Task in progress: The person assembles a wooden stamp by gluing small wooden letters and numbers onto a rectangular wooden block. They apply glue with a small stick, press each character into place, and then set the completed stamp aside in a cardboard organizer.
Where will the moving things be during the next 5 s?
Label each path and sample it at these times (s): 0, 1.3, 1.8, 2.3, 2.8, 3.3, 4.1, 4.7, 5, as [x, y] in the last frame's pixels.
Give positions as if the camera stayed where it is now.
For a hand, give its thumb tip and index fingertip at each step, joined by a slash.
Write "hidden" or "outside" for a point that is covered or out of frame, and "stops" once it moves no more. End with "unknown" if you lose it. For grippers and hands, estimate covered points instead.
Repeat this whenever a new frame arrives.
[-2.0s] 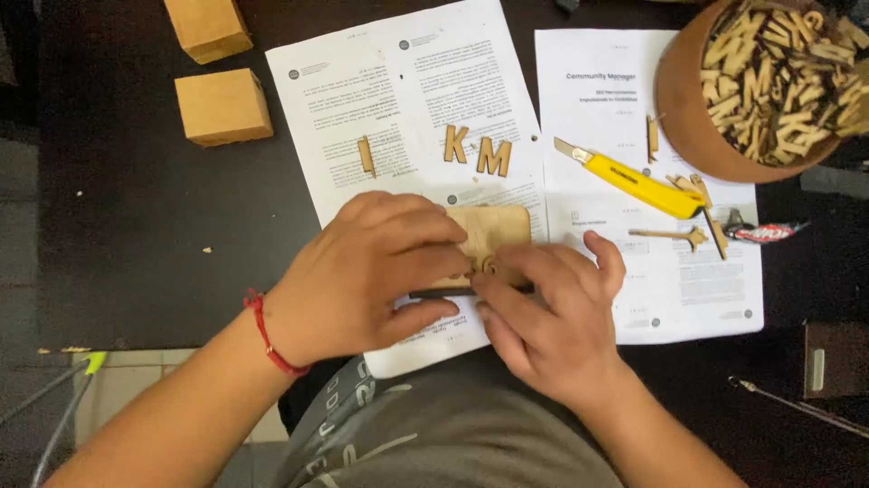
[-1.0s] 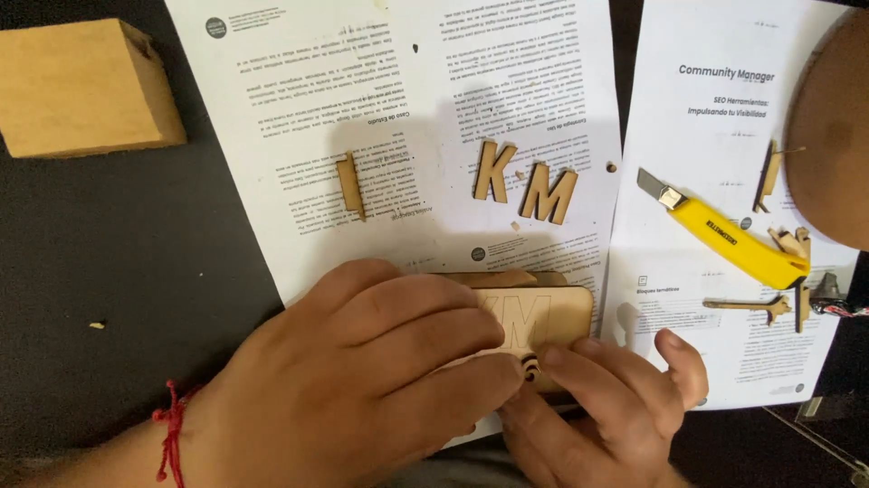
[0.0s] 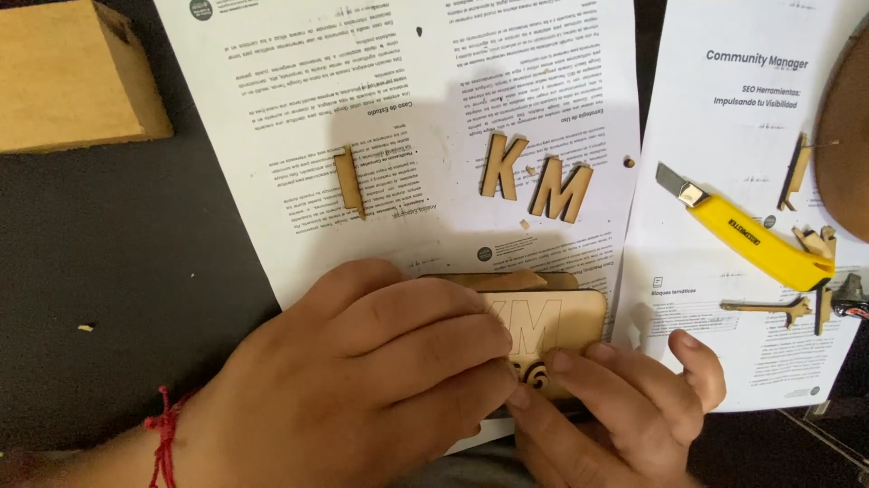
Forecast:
left hand: [497, 381]/[493, 377] [495, 369]/[468, 382] [490, 371]/[475, 377] [478, 397]/[495, 370] [484, 389]/[491, 373] [477, 384]/[485, 372] [467, 378]/[483, 368] [478, 375]/[476, 369] [474, 372]/[478, 370]
right hand: [524, 402]/[513, 395] [529, 412]/[537, 410] [535, 415]/[546, 418] [541, 412]/[542, 412] [508, 371]/[488, 387] [482, 361]/[489, 379] [523, 397]/[510, 409] [491, 360]/[501, 383] [484, 362]/[502, 385]

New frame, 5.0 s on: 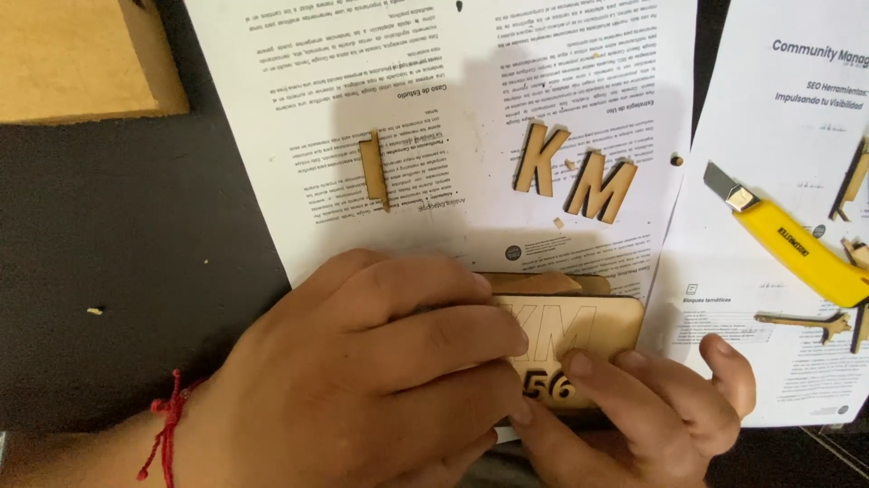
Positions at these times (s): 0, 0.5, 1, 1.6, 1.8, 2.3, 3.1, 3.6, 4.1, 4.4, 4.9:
left hand: [505, 387]/[507, 382] [509, 378]/[519, 380] [516, 366]/[529, 377] [509, 351]/[520, 373] [509, 365]/[530, 377] [515, 358]/[541, 387] [514, 366]/[538, 388] [515, 372]/[540, 389] [544, 399]/[564, 410] [547, 410]/[568, 409] [567, 426]/[583, 398]
right hand: [504, 366]/[521, 391] [526, 370]/[521, 399] [557, 402]/[538, 413] [563, 407]/[538, 412] [560, 393]/[538, 415] [559, 396]/[535, 409] [565, 401]/[532, 414] [556, 391]/[534, 412] [568, 414]/[565, 436] [584, 429]/[583, 438] [577, 411]/[560, 413]

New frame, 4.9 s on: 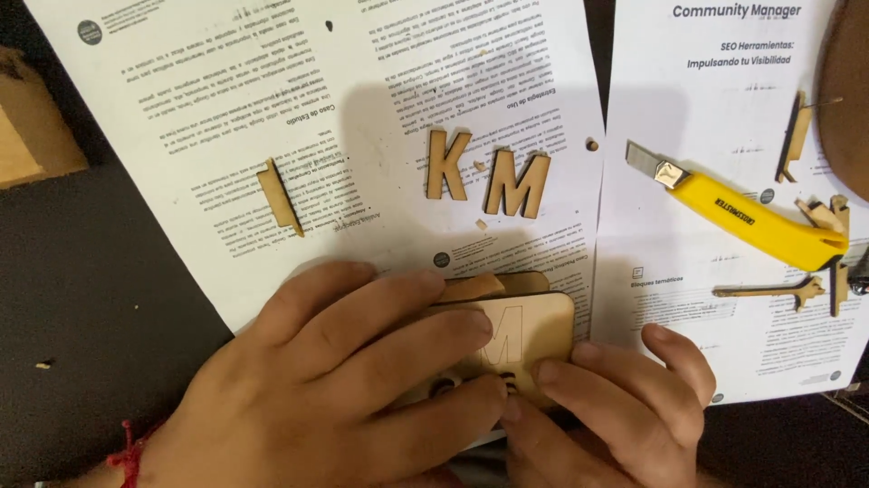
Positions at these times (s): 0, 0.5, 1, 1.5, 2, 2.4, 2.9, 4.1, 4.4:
left hand: [461, 430]/[495, 397] [456, 419]/[492, 395] [447, 428]/[480, 394] [461, 460]/[503, 394] [445, 440]/[491, 395] [439, 419]/[446, 400] [433, 400]/[447, 394] [430, 399]/[447, 388] [424, 409]/[449, 390]
right hand: [517, 408]/[500, 411] [520, 396]/[497, 414] [541, 429]/[536, 437] [515, 404]/[513, 427] [517, 402]/[511, 428] [521, 402]/[498, 429] [484, 391]/[464, 399] [497, 392]/[469, 410] [500, 400]/[464, 408]

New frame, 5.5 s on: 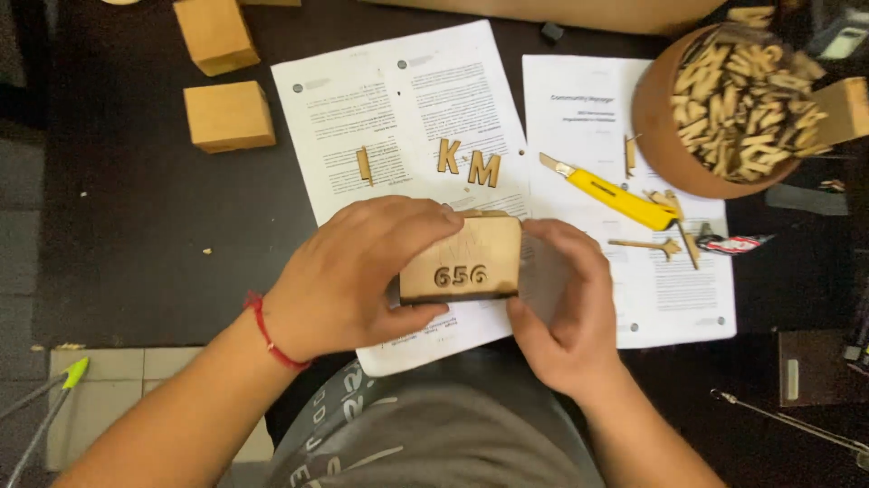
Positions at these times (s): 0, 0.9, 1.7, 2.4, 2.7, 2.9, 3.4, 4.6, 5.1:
wooden letter K: [448, 156] [448, 156] [448, 156] [450, 160] [453, 148] [475, 192] [663, 409] [677, 434] [665, 417]
small Unipox glue tube: [733, 244] [733, 244] [732, 252] [749, 339] [722, 354] [747, 394] outside outside outside
left hand: [446, 310]/[457, 224] [380, 226]/[391, 213] [349, 212]/[357, 256] [451, 181]/[460, 145] [451, 172]/[464, 145] [488, 199]/[531, 123] [666, 457]/[713, 396] [664, 471]/[730, 428] [652, 447]/[698, 412]
right hand: [518, 294]/[550, 234] [555, 275]/[582, 187] [746, 275]/[766, 235] [753, 356]/[760, 335] [744, 372]/[723, 349] [800, 425]/[764, 389] outside outside outside/[765, 473]

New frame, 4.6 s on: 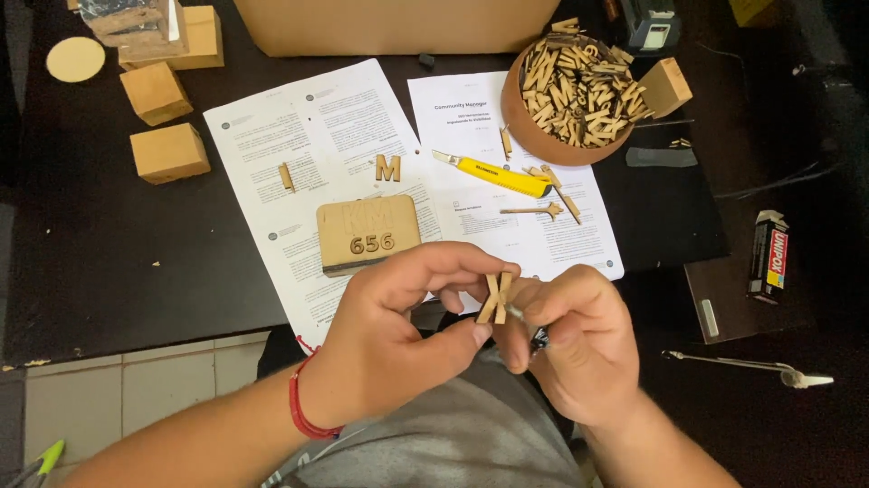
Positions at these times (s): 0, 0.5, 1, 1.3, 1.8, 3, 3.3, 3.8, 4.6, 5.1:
wooden letter K: [496, 298] [495, 293] [417, 272] [436, 290] [455, 284] [461, 307] [462, 307] [465, 295] stops
small Unipox glue tube: [535, 338] [536, 331] [607, 214] hidden hidden [601, 205] stops
thin wooden stick with flared tip: [531, 210] [531, 210] [531, 210] [531, 210] [563, 212] [506, 291] [518, 277] [498, 300] [499, 308] [502, 310]
left hand: [483, 321]/[506, 269] [482, 313]/[494, 270] [417, 301]/[417, 246] [440, 324]/[438, 267] [456, 314]/[454, 264] [449, 335]/[464, 281] [447, 336]/[460, 280] [448, 325]/[458, 270] [450, 318]/[453, 271] [454, 319]/[454, 273]
right hand: [564, 330]/[537, 325] [545, 328]/[556, 310] [603, 214]/[605, 210] [563, 222]/[564, 209] [556, 222]/[559, 219] [536, 287]/[544, 284] [555, 269]/[562, 276] [532, 293]/[540, 295] [532, 311]/[537, 308] [536, 312]/[536, 309]

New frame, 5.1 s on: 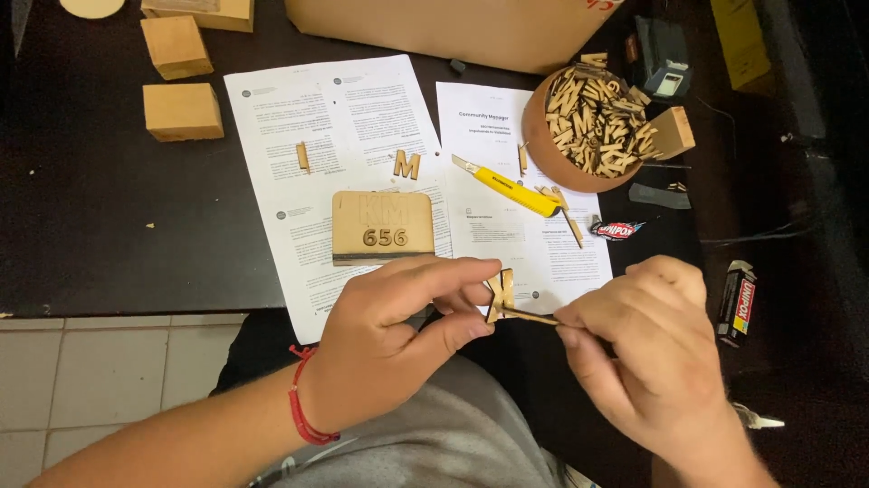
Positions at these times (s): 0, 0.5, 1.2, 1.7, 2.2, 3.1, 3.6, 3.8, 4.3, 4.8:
wooden letter K: [500, 294] [502, 295] [502, 295] [504, 300] [498, 292] [495, 303] [495, 315] [498, 320] [496, 316] [505, 312]
thin wooden stick with flared tip: [532, 317] [527, 326] [534, 322] [536, 297] [525, 294] [529, 311] [549, 299] [544, 322] [535, 336] [524, 327]
left hand: [485, 320]/[496, 273] [487, 320]/[497, 274] [483, 321]/[497, 273] [478, 319]/[505, 266] [483, 317]/[486, 289] [490, 333]/[469, 308] [491, 347]/[471, 315] [493, 352]/[474, 317] [491, 346]/[467, 315] [495, 344]/[477, 308]
right hand: [566, 323]/[565, 320] [566, 333]/[565, 330] [571, 324]/[568, 321] [575, 299]/[571, 300] [560, 304]/[559, 304] [566, 321]/[564, 321] [585, 313]/[581, 313] [571, 331]/[569, 328] [573, 354]/[571, 346] [557, 342]/[559, 339]

